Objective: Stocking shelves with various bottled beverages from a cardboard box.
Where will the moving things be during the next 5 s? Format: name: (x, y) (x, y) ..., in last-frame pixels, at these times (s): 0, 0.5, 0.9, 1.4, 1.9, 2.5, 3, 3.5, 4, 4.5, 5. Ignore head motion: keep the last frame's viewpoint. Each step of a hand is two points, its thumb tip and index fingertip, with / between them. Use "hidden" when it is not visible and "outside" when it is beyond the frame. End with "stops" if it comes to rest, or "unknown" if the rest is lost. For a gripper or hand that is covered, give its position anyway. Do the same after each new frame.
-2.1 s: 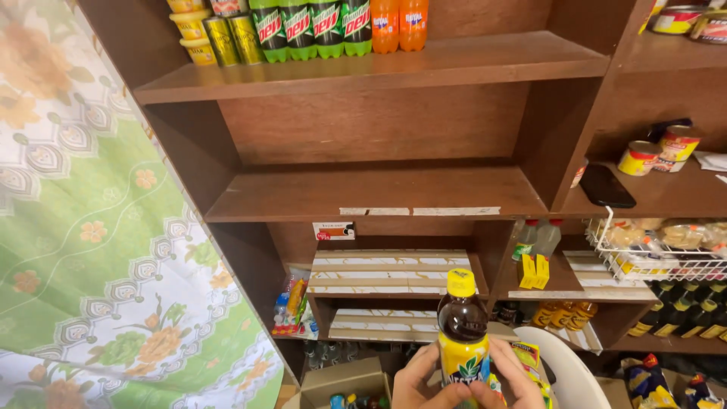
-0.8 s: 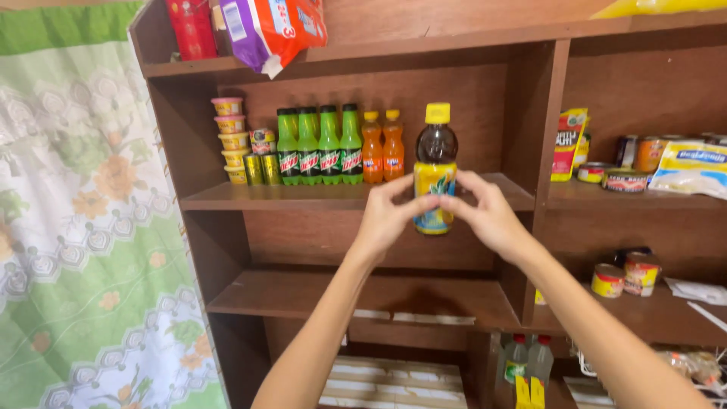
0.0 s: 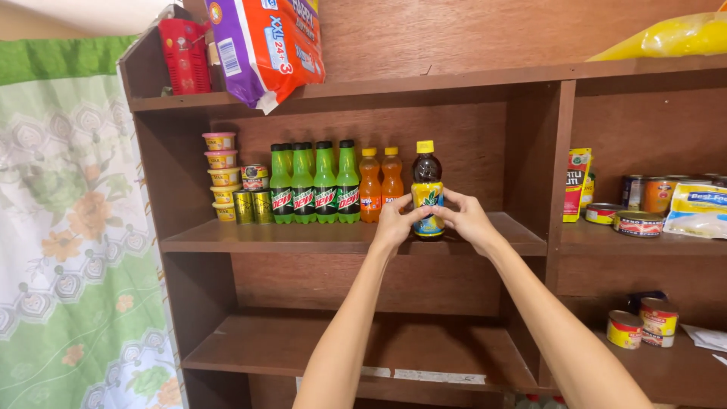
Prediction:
yellow-capped Nestea bottle: (427, 192) (425, 188) (423, 185) (416, 185) (414, 183) (411, 181) (410, 179) (410, 179) hidden hidden hidden
left hand: (429, 209)/(426, 194) (430, 207)/(421, 200) (424, 205)/(407, 193) (425, 223)/(418, 208) (429, 231)/(424, 220) (432, 232)/(424, 221) (434, 228)/(431, 227) (417, 274)/(418, 270) outside outside outside
right hand: (433, 209)/(429, 189) (429, 206)/(425, 192) (430, 209)/(437, 198) (428, 220)/(432, 209) (428, 231)/(421, 206) (427, 227)/(420, 208) (434, 226)/(429, 214) (425, 283)/(419, 263) outside outside outside

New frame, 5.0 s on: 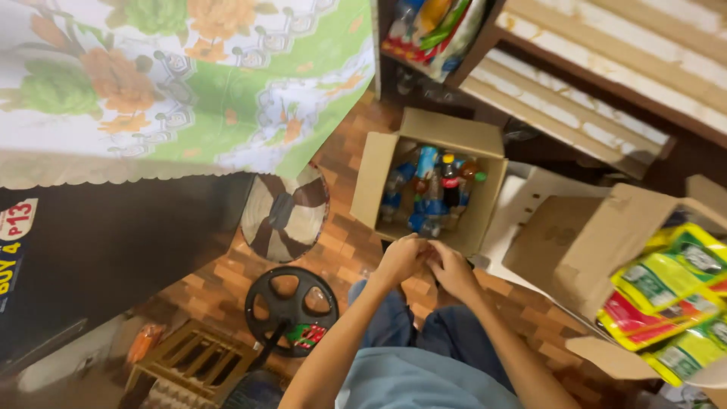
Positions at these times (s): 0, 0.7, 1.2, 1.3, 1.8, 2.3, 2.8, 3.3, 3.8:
green-capped Nestea bottle: (425, 166) (425, 166) (425, 166) (426, 171) (428, 189) (477, 239) (550, 291) outside outside
left hand: (429, 253)/(428, 250) (418, 213)/(419, 213) (430, 202)/(419, 192) (428, 193)/(418, 190) (428, 201)/(414, 206) (486, 238)/(463, 228) (538, 318)/(530, 282) outside/(638, 396) outside
right hand: (429, 261)/(429, 244) (426, 223)/(425, 217) (435, 207)/(434, 198) (436, 206)/(433, 198) (435, 214)/(438, 183) (461, 264)/(473, 238) (550, 314)/(530, 290) outside/(626, 367) outside/(697, 379)

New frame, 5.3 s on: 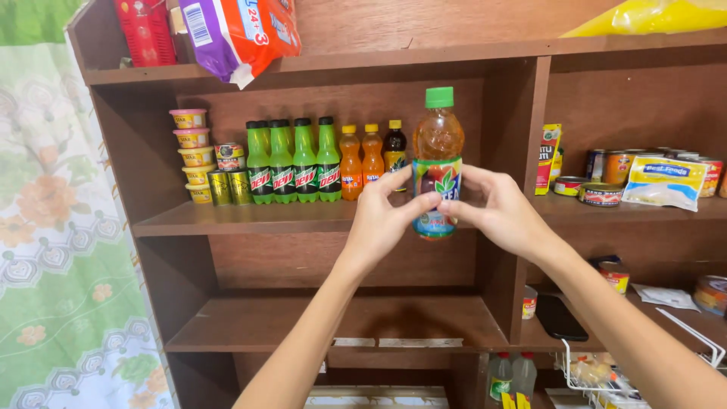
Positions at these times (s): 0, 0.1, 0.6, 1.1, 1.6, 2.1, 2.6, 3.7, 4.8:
green-capped Nestea bottle: (436, 166) (437, 152) (432, 164) (429, 167) (423, 164) (420, 165) (420, 165) (417, 164) (409, 165)
left hand: (435, 196)/(435, 166) (436, 185)/(430, 156) (432, 185)/(429, 170) (430, 185)/(423, 175) (421, 182)/(409, 178) (420, 183)/(407, 178) (414, 191)/(415, 173) (411, 199)/(413, 185) (400, 237)/(398, 237)
right hand: (442, 205)/(432, 171) (442, 192)/(433, 159) (436, 191)/(431, 169) (432, 193)/(432, 170) (424, 188)/(427, 168) (420, 188)/(427, 172) (422, 189)/(426, 174) (426, 202)/(418, 188) (410, 242)/(412, 235)

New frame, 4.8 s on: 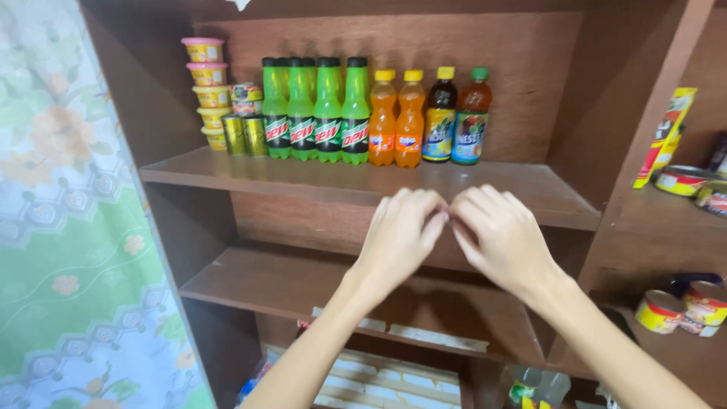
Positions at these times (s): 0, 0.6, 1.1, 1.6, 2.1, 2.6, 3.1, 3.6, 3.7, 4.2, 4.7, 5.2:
left hand: (443, 216)/(440, 215) outside outside outside outside outside outside outside outside outside outside outside
right hand: (455, 224)/(460, 215) outside outside outside outside outside outside outside outside outside outside outside

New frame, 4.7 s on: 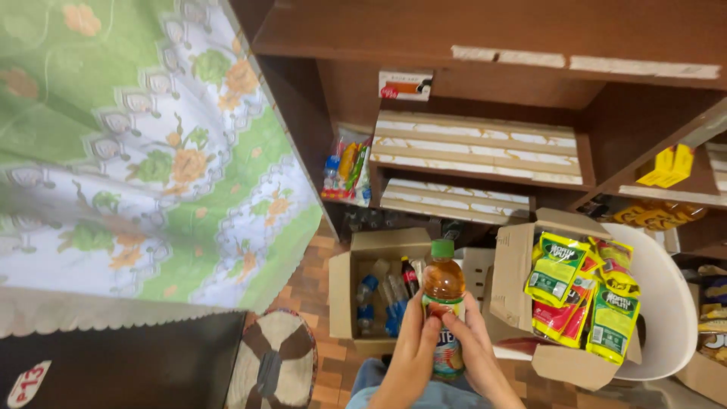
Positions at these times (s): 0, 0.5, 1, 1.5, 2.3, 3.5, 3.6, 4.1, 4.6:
green-capped Nestea bottle: (443, 309) (484, 292) (566, 227) outside hidden outside outside outside outside
left hand: (435, 318)/(430, 283) (474, 315)/(463, 273) (550, 256)/(534, 211) outside unknown
right hand: (449, 316)/(448, 286) (485, 304)/(484, 273) (553, 268)/(582, 231) outside unknown

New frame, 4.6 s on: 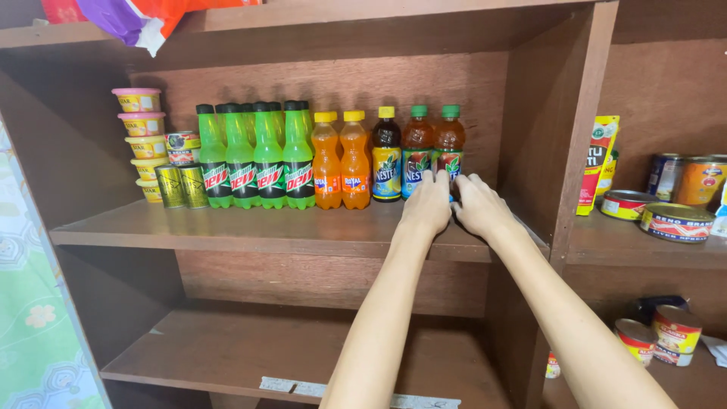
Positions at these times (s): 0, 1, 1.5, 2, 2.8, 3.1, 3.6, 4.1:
left hand: (446, 204)/(443, 182) (448, 207)/(445, 182) (426, 197)/(425, 190) outside outside outside outside outside
right hand: (453, 204)/(458, 189) (452, 203)/(449, 179) (432, 202)/(438, 197) outside outside outside outside outside

